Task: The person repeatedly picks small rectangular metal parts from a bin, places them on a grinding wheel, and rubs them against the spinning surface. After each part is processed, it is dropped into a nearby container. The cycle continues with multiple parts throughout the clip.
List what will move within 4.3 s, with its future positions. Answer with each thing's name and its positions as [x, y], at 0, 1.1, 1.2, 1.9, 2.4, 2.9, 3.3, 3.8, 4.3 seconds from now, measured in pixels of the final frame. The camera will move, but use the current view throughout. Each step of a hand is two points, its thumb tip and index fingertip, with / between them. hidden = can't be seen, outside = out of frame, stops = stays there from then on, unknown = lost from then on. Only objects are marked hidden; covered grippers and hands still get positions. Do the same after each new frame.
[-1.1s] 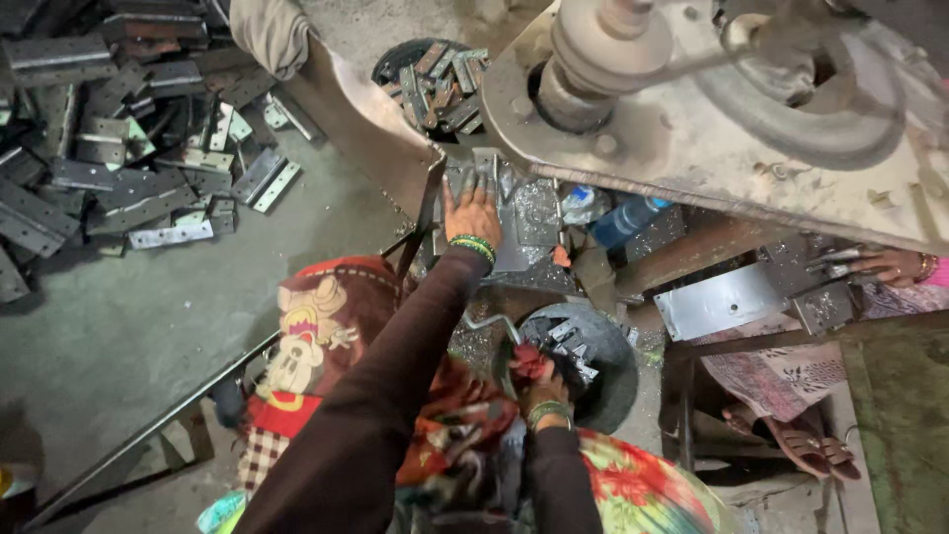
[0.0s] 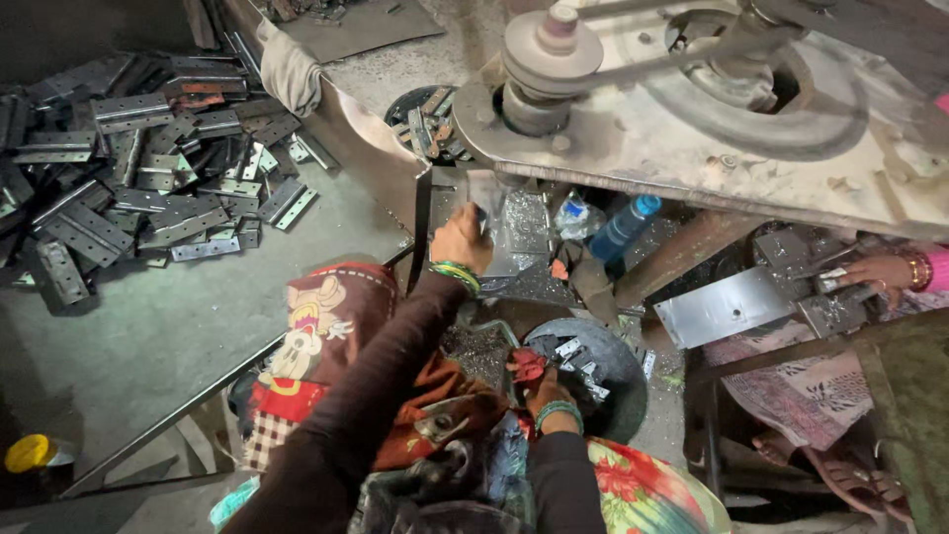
metal hinge: [480, 194] [462, 214] [463, 216] [462, 206] [460, 205] [463, 208] [459, 207] [463, 201] [459, 198]
bent metal lever with red cloth grip: [528, 366] [533, 363] [536, 350] [534, 352] [527, 355] [532, 332] [526, 359] stops
left hand: [488, 239]/[482, 224] [485, 270]/[477, 242] [481, 255]/[479, 236] [473, 246]/[478, 219] [475, 247]/[476, 231] [477, 253]/[476, 234] [476, 253]/[476, 233] [477, 249]/[478, 228] [474, 243]/[475, 224]
right hand: [522, 389]/[547, 369] [531, 390]/[558, 362] [529, 379]/[552, 360] [535, 378]/[560, 363] [517, 366]/[534, 348] [526, 368]/[545, 334] [515, 382]/[543, 345] [515, 384]/[545, 357] [526, 386]/[551, 358]

